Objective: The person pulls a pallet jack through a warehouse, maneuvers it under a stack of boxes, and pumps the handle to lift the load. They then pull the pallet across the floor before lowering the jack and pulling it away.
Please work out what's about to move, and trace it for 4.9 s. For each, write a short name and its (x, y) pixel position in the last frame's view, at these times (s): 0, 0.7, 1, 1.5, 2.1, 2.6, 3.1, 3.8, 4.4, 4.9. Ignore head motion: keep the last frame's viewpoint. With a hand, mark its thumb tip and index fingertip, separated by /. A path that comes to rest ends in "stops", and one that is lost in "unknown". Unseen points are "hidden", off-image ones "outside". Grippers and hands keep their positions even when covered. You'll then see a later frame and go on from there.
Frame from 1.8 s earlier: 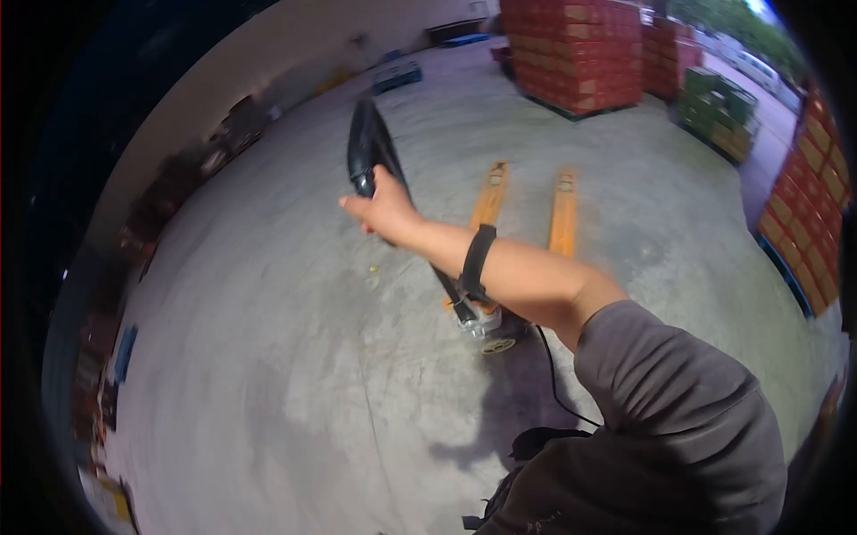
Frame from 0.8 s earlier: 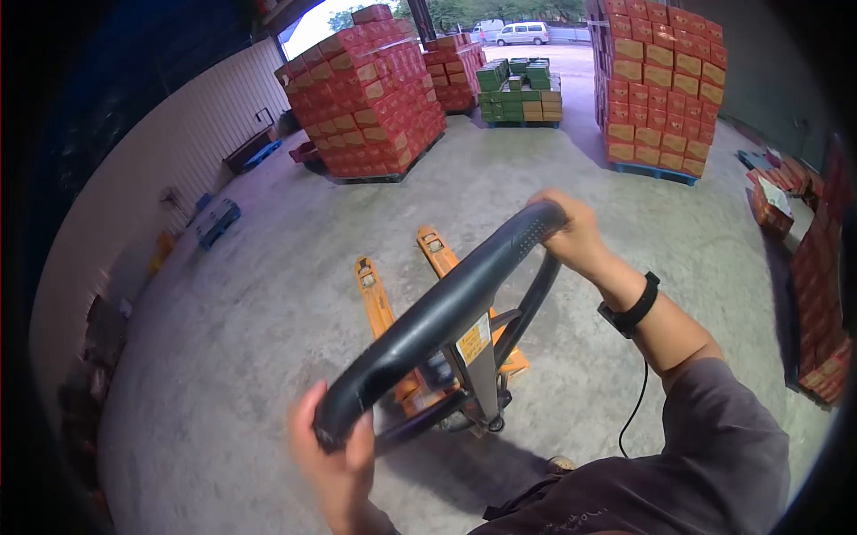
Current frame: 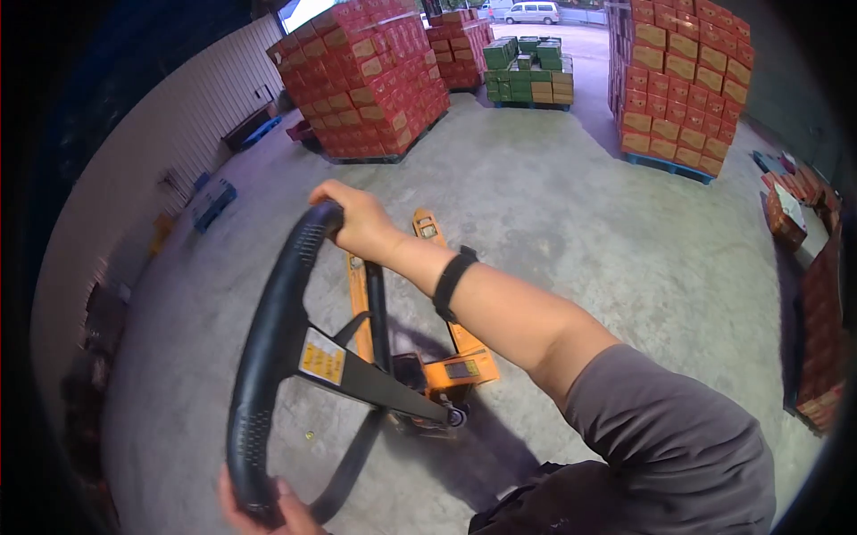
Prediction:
orange pallet jack with black handle: (422, 379) (220, 379) (228, 363) (249, 357) (220, 367) (205, 386) (198, 388) (179, 395) (163, 371) (163, 359)
left hand: (277, 482)/(228, 469) (150, 398)/(133, 388) (156, 384)/(147, 378) (172, 377)/(169, 376) (175, 367)/(173, 364) (175, 360)/(175, 357) (170, 349)/(169, 345) (166, 352)/(165, 346) (161, 343)/(168, 343) (164, 345)/(170, 340)
right hand: (320, 224)/(315, 203) (193, 262)/(191, 250) (195, 282)/(192, 276) (197, 318)/(197, 310) (198, 333)/(198, 326) (197, 343)/(195, 336) (187, 342)/(186, 338) (173, 386)/(171, 387) (159, 386)/(165, 387) (166, 373)/(170, 376)

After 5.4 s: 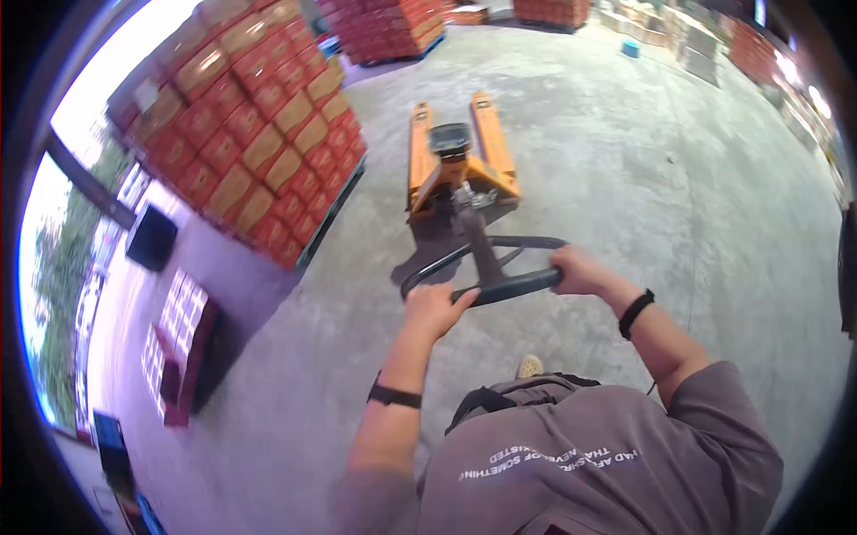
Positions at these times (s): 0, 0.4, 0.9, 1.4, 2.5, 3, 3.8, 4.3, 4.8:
orange pallet jack with black handle: (459, 181) (431, 275) (506, 497) outside (705, 532) (599, 515) (299, 309) (293, 169) (349, 91)
left hand: (475, 297)/(448, 304) (466, 427)/(440, 420) (437, 534)/(423, 527) outside unknown
right hand: (555, 288)/(559, 276) (556, 410)/(561, 396) (627, 488)/(632, 480) (702, 396)/(714, 375) (739, 483)/(761, 468) (580, 445)/(610, 438) (310, 202)/(321, 191) (363, 80)/(366, 75) (406, 31)/(408, 29)

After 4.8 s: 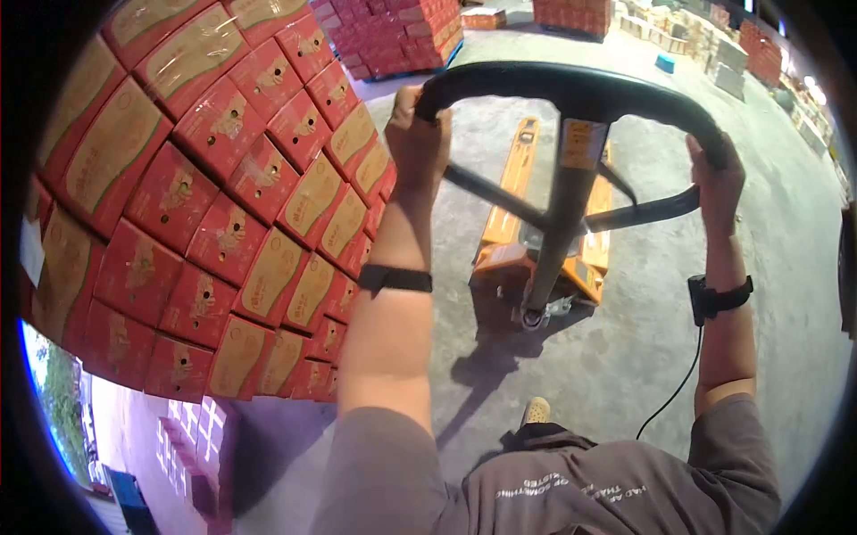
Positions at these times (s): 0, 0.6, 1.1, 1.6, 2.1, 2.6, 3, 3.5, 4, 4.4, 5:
orange pallet jack with black handle: (540, 274) (548, 76) (618, 18) (590, 12) (612, 12) (607, 2) outside outside stops
left hand: (440, 100)/(431, 97) (504, 16)/(502, 12) outside outside outside outside outside outside outside outside outside
right hand: (690, 139)/(695, 134) (625, 31)/(627, 29) (626, 8)/(630, 6) (637, 5)/(639, 5) (658, 6)/(659, 6) outside outside outside outside outside outside

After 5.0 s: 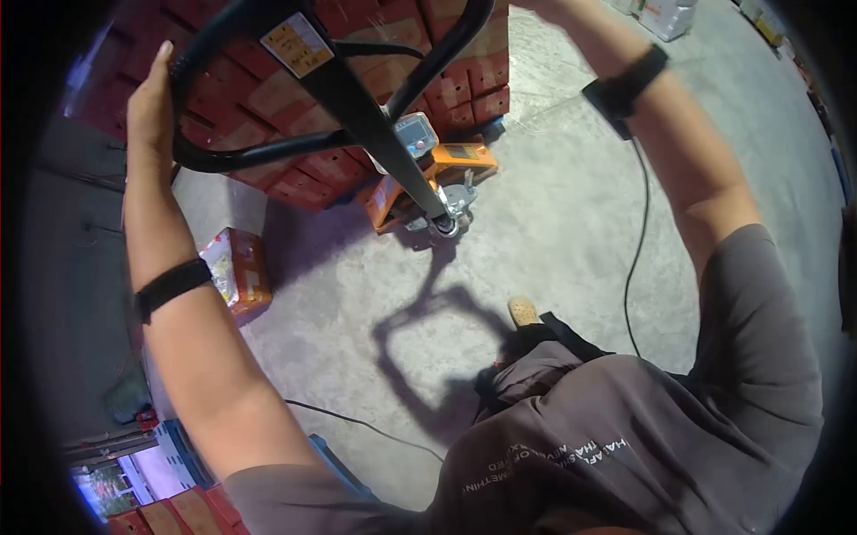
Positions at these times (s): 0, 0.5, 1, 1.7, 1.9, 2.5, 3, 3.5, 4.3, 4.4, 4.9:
orange pallet jack with black handle: (426, 181) (358, 391) (460, 367) (478, 305) (473, 296) (464, 335) (458, 282) (462, 260) (516, 372) (491, 323) (485, 348)
pallet stacked with red cartons: (301, 94) (301, 94) (301, 94) (292, 104) (282, 76) (264, 158) (297, 104) (312, 132) (391, 331) (358, 257) (353, 316)
left hand: (171, 46)/(192, 63) (168, 353)/(192, 327) (500, 530)/(485, 509) (526, 510)/(516, 493) (533, 500)/(524, 483) (528, 509)/(518, 490) (535, 500)/(529, 483) (529, 480)/(526, 469) (525, 516)/(515, 497) (521, 508)/(515, 489) (516, 513)/(513, 492)
right hand: outside (483, 216)/(494, 156) (582, 505)/(579, 479) (586, 485)/(579, 471) (588, 477)/(581, 464) (591, 482)/(584, 466) (584, 473)/(579, 460) (580, 466)/(574, 454) (595, 490)/(586, 475) stops

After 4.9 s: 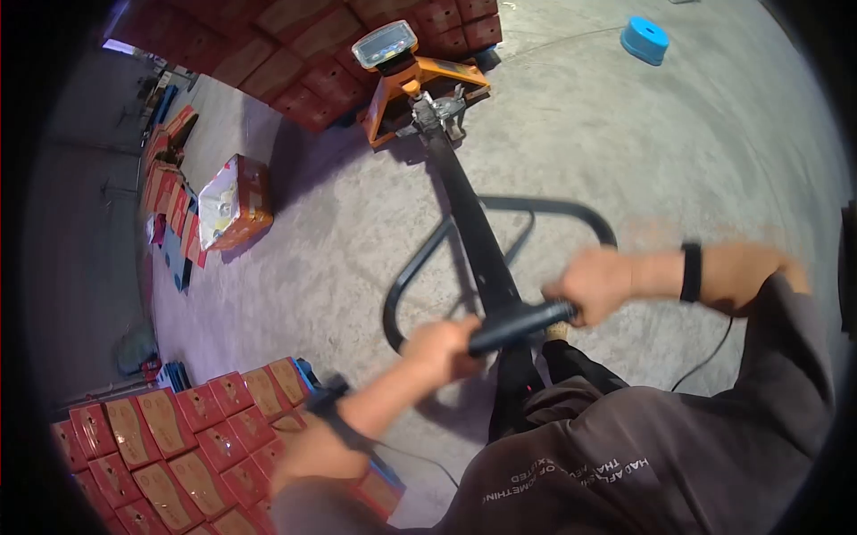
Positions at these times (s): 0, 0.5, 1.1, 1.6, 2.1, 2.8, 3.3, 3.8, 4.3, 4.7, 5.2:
orange pallet jack with black handle: (420, 100) (413, 100) (423, 101) (430, 104) (437, 105) (514, 184) (536, 233) (578, 330) (681, 408) (740, 417) (778, 424)
pallet stacked with red cartons: (308, 47) (306, 54) (316, 49) (324, 49) (323, 39) outside outside (389, 13) (724, 242) hidden hidden
left hand: (477, 362)/(474, 331) (483, 343)/(470, 328) (488, 366)/(481, 350) (478, 354)/(476, 326) (483, 350)/(478, 325) (511, 359)/(501, 341) (560, 367)/(556, 349) (601, 418)/(598, 402) (668, 446)/(664, 434) (700, 464)/(696, 455) (736, 464)/(731, 460)
right hand: (577, 321)/(562, 300) (577, 306)/(564, 285) (577, 331)/(559, 311) (577, 313)/(560, 290) (577, 311)/(562, 290) (588, 329)/(579, 318) (633, 320)/(622, 309) (664, 364)/(657, 353) (718, 396)/(711, 388) (739, 421)/(733, 415) (765, 428)/(761, 426)

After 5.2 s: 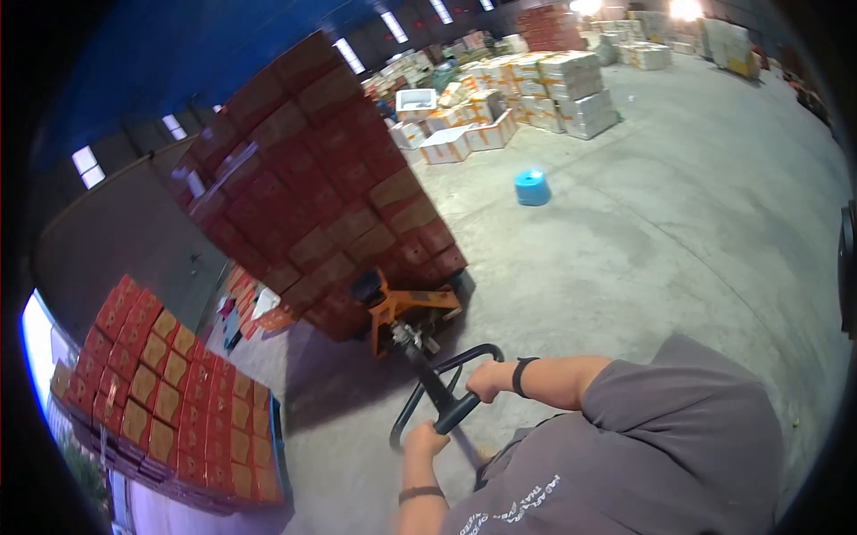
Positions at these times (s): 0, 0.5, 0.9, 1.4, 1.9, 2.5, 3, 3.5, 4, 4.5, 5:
orange pallet jack with black handle: (402, 325) (491, 370) (611, 411) (745, 418) hidden hidden hidden hidden hidden hidden hidden
pallet stacked with red cartons: (321, 194) (375, 194) (509, 208) (757, 257) hidden hidden hidden hidden hidden hidden hidden
left hand: (445, 440)/(435, 430) (555, 499)/(539, 492) (667, 516)/(649, 514) (770, 490)/(757, 494) unknown
right hand: (488, 397)/(482, 396) (600, 445)/(592, 446) (701, 452)/(691, 454) (788, 436)/(781, 440) unknown

